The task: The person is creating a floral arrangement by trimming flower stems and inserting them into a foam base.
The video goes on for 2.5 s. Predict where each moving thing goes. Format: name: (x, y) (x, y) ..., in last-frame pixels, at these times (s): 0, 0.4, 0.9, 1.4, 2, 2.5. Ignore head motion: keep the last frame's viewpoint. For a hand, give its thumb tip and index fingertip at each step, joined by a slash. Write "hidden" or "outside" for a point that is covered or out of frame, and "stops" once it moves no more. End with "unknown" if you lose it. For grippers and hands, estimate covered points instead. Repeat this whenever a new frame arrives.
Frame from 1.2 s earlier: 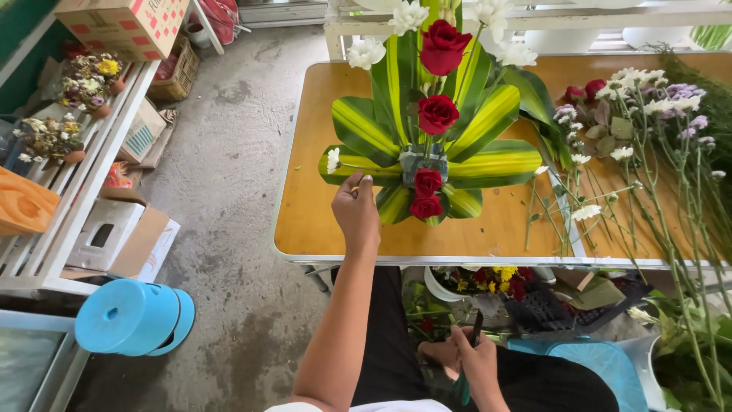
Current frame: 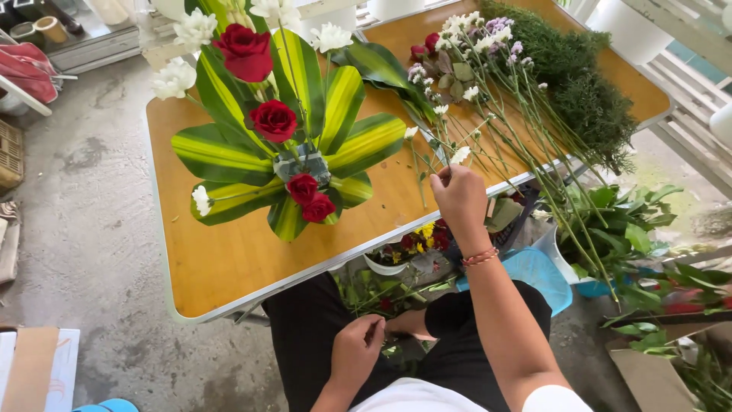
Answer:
white chrysanthemum stem: (457, 158) (451, 191) (439, 254) (277, 292) (208, 231) (267, 292)
dark green-handled snips: hidden hidden (495, 255) (419, 290) (442, 295) hidden
left hand: (383, 324)/(385, 319) (382, 324)/(384, 321) (404, 309)/(394, 285) (324, 300)/(336, 306) (241, 212)/(247, 211) (321, 279)/(318, 280)
right hand: (432, 176)/(438, 186) (467, 156)/(467, 157) (472, 251)/(472, 235) (395, 287)/(394, 270) (415, 294)/(415, 288) (378, 292)/(375, 252)

